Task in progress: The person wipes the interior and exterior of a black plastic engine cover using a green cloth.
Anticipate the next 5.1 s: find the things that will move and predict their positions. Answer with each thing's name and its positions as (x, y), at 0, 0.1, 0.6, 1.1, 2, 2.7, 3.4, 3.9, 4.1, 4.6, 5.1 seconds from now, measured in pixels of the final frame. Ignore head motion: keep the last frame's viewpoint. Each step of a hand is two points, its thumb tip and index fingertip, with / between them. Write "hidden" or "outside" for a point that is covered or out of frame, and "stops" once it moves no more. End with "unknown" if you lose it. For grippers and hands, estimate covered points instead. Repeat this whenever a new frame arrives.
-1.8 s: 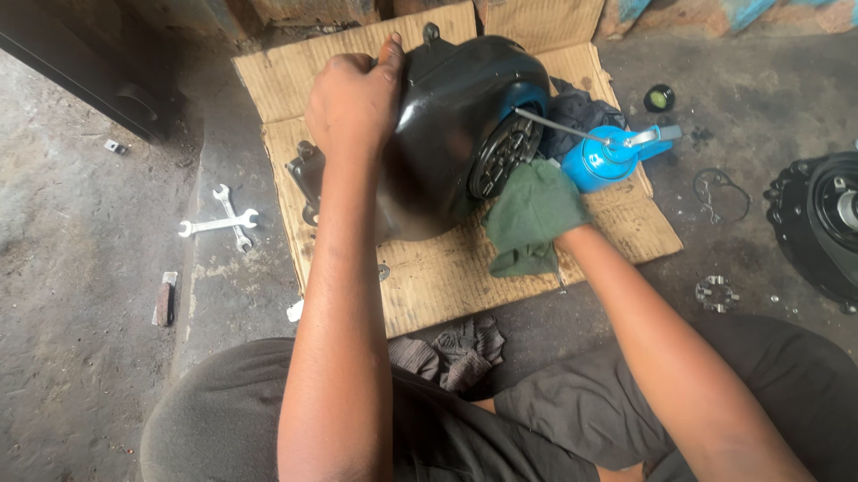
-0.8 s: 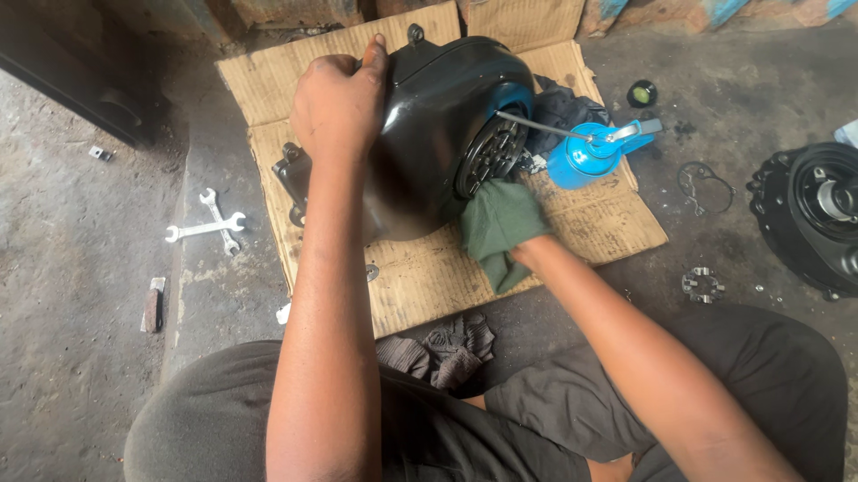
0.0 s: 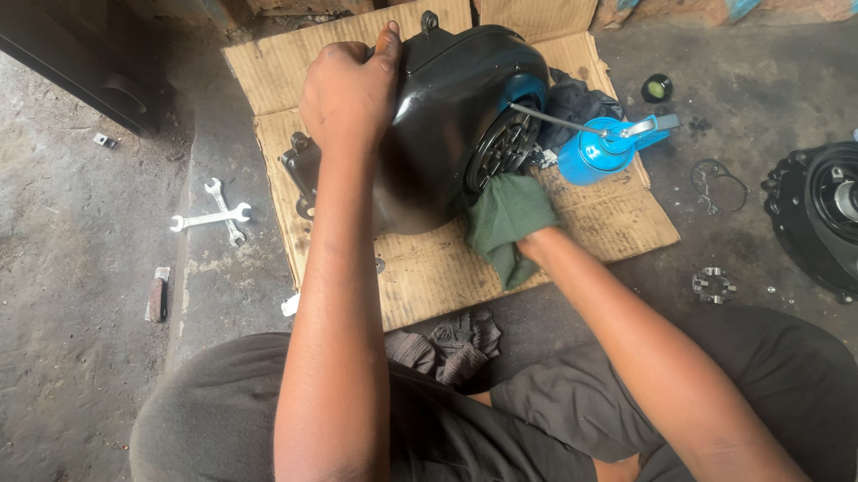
black plastic engine cover with grille: (437, 129) (437, 128) (437, 125) (433, 124) (427, 122) (452, 74) (479, 88) (469, 138) (522, 90) (468, 64) (489, 48)
green cloth: (509, 224) (507, 223) (517, 220) (506, 221) (512, 222) (499, 203) (492, 194) (498, 200) (494, 207) (484, 199) (474, 221)
left hand: (391, 26)/(378, 80) (391, 27)/(378, 78) (388, 20)/(372, 66) (386, 18)/(370, 70) (375, 25)/(364, 67) outside/(356, 70) (358, 11)/(372, 86) (474, 53)/(440, 84) (547, 136)/(500, 63) (477, 102)/(457, 55) (495, 87)/(471, 43)
right hand: (495, 181)/(484, 181) (495, 181)/(483, 181) (499, 189)/(487, 186) (497, 186)/(486, 181) (497, 203)/(486, 198) (487, 178)/(476, 178) (487, 161)/(476, 161) (469, 152)/(465, 145) (464, 158)/(462, 152) (474, 164)/(461, 171) (463, 218)/(462, 231)

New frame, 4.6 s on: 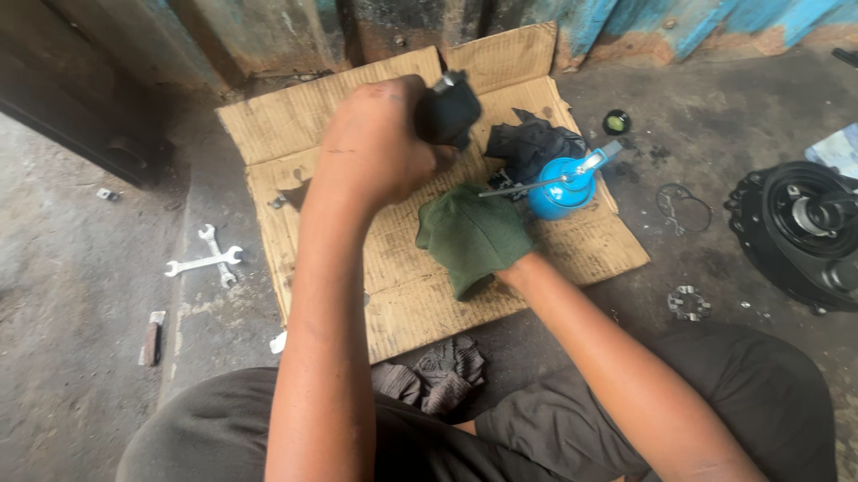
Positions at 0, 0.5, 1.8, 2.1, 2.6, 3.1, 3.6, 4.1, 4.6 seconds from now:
black plastic engine cover with grille: (436, 120) (455, 106) (448, 117) (448, 116) (361, 170) (375, 175) (395, 186) (396, 202) (403, 183)
green cloth: (472, 237) (464, 258) (477, 258) (477, 258) (477, 258) (477, 258) (477, 258) (551, 215) (581, 222)
blue oil can: (562, 189) (562, 189) (563, 189) (590, 200) (696, 181) (709, 194) stops
left hand: (447, 155)/(425, 113) (462, 141)/(437, 102) (459, 153)/(439, 118) (460, 152)/(439, 118) (484, 181)/(464, 136) (496, 180)/(478, 138) (494, 199)/(494, 159) (494, 232)/(494, 202) (532, 261)/(538, 184)
right hand: (458, 205)/(448, 211) (450, 257)/(451, 269) (598, 177)/(613, 163) (638, 153)/(641, 178) (801, 180)/(771, 176) (536, 245)/(538, 206) (512, 270)/(511, 235) (602, 193)/(597, 182) (625, 196)/(624, 184)

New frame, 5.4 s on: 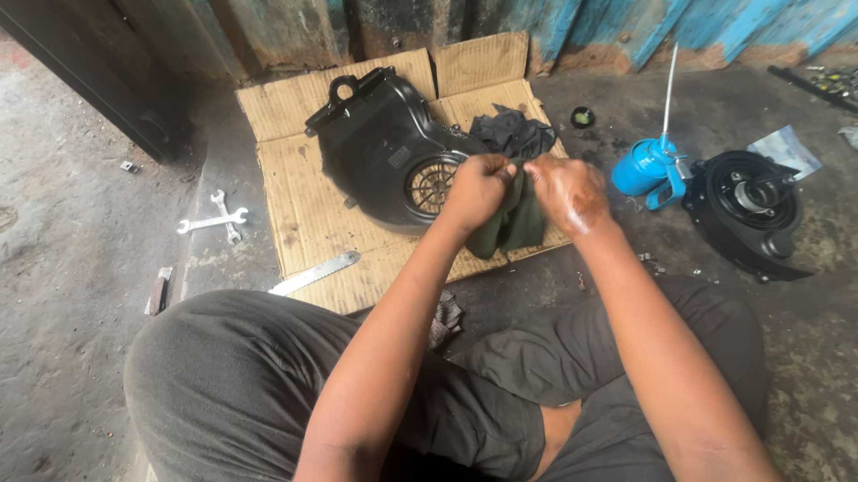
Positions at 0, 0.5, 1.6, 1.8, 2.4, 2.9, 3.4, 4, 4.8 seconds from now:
green cloth: (512, 218) (542, 179) (543, 171) (546, 175) (501, 194) (527, 169) (516, 200) (501, 169) (539, 186)
left hand: (514, 164)/(513, 165) (551, 199)/(561, 183) (552, 194)/(565, 187) (563, 205)/(579, 196) (516, 155)/(532, 153) (536, 193)/(553, 181) (533, 188)/(543, 188) (538, 200)/(558, 196) (572, 200)/(587, 188)
right hand: (527, 169)/(540, 171) (539, 205)/(535, 189) (529, 175)/(529, 167) (530, 178)/(530, 172) (525, 166)/(532, 158) (508, 192)/(513, 179) (518, 164)/(528, 154) (502, 193)/(508, 173) (560, 147)/(565, 154)

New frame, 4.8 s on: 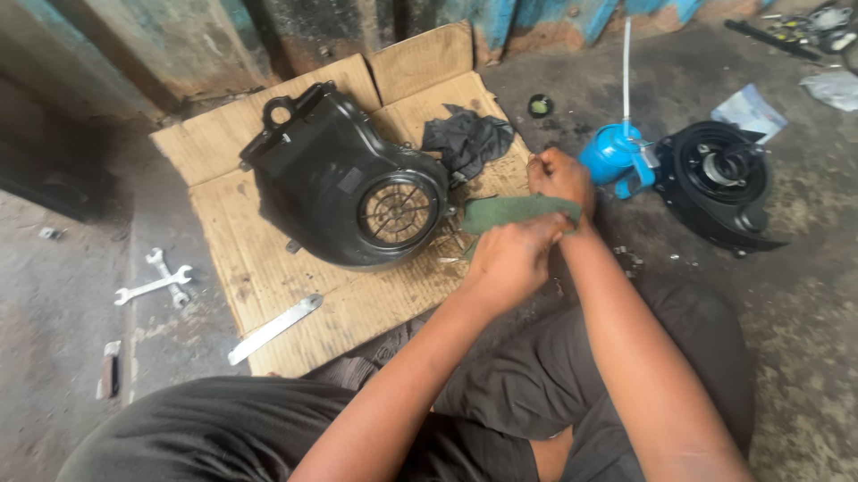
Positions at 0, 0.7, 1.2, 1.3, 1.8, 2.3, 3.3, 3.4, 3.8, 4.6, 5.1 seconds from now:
black plastic engine cover with grille: (342, 178) (342, 178) (342, 178) (342, 178) (358, 127) (352, 138) (360, 137) (366, 135) (382, 132) (383, 112) (379, 115)
green cloth: (512, 213) (485, 221) (528, 166) (569, 149) (567, 167) (560, 166) (414, 178) (414, 187) (422, 199) (402, 209) (434, 200)
left hand: (550, 235)/(564, 219) (471, 172)/(478, 172) (429, 154)/(428, 153) (438, 184)/(421, 177) (414, 166)/(405, 144) (261, 90)/(287, 103) (332, 112)/(293, 115) (339, 115)/(295, 126) (369, 123)/(316, 143) (380, 124)/(330, 146) (377, 129)/(329, 147)
right hand: (530, 159)/(536, 164) (498, 175)/(485, 190) (580, 118)/(574, 117) (621, 92)/(616, 90) (618, 102)/(621, 101) (606, 101)/(609, 104) (423, 190)/(430, 184) (419, 191)/(423, 185) (412, 215)/(423, 206) (407, 208)/(415, 197) (460, 173)/(465, 161)

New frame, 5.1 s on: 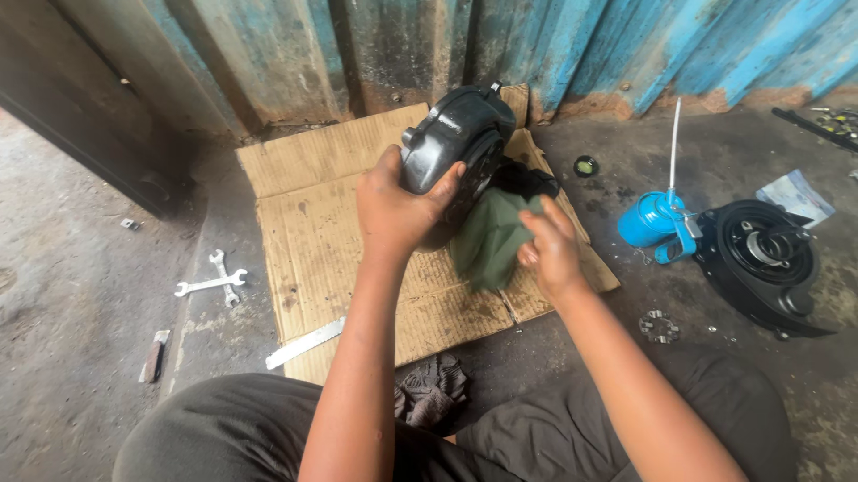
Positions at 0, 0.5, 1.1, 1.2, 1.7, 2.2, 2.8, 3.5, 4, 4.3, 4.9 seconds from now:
black plastic engine cover with grille: (456, 154) (460, 155) (452, 145) (450, 139) (433, 151) (441, 159) (438, 154) (433, 156) (428, 147) (421, 164) (466, 160)
green cloth: (492, 237) (479, 222) (467, 224) (465, 226) (459, 238) (461, 235) (453, 238) (442, 239) (430, 252) (483, 230) (457, 254)
left hand: (462, 166)/(414, 176) (455, 171)/(415, 172) (451, 167)/(411, 171) (453, 166)/(410, 173) (416, 209)/(379, 205) (430, 217)/(391, 209) (417, 212)/(380, 209) (410, 213)/(374, 207) (400, 212)/(363, 206) (391, 182)/(356, 192) (478, 202)/(424, 192)
right hand: (522, 215)/(526, 205) (481, 233)/(490, 226) (461, 242)/(470, 241) (462, 239)/(469, 238) (450, 252)/(464, 256) (451, 263)/(463, 262) (446, 266)/(460, 267) (433, 268)/(447, 267) (451, 244)/(439, 233) (505, 215)/(514, 219) (477, 236)/(476, 230)

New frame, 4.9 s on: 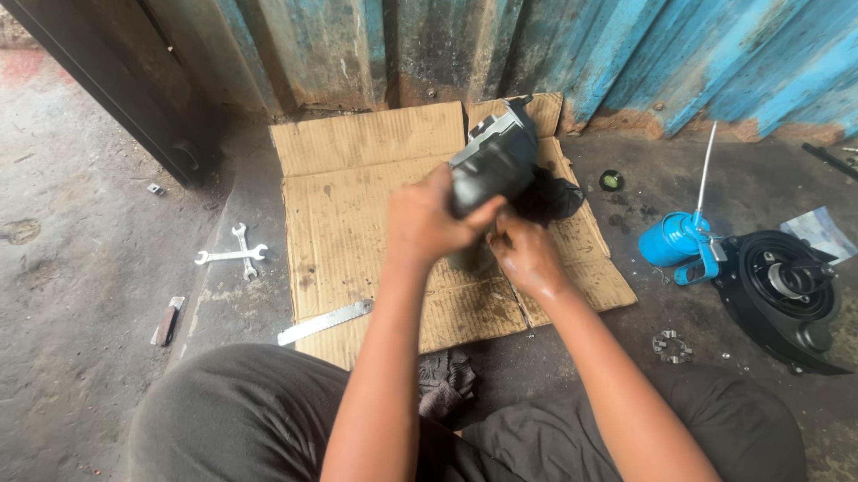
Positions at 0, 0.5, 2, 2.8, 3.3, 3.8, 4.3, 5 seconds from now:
black plastic engine cover with grille: (492, 161) (488, 149) (463, 150) (477, 150) (469, 146) (488, 145) stops
green cloth: (472, 252) (514, 236) (467, 250) (454, 266) (466, 267) (490, 233) (491, 224) (488, 226)
left hand: (501, 201)/(449, 187) (493, 186)/(446, 178) (463, 170)/(423, 168) (480, 178)/(436, 173) (472, 168)/(424, 168) (497, 175)/(449, 169) stops
right hand: (493, 237)/(493, 231) (553, 210)/(561, 222) (478, 203)/(472, 200) (462, 218)/(452, 218) (486, 229)/(475, 215) (513, 189)/(515, 187) stops

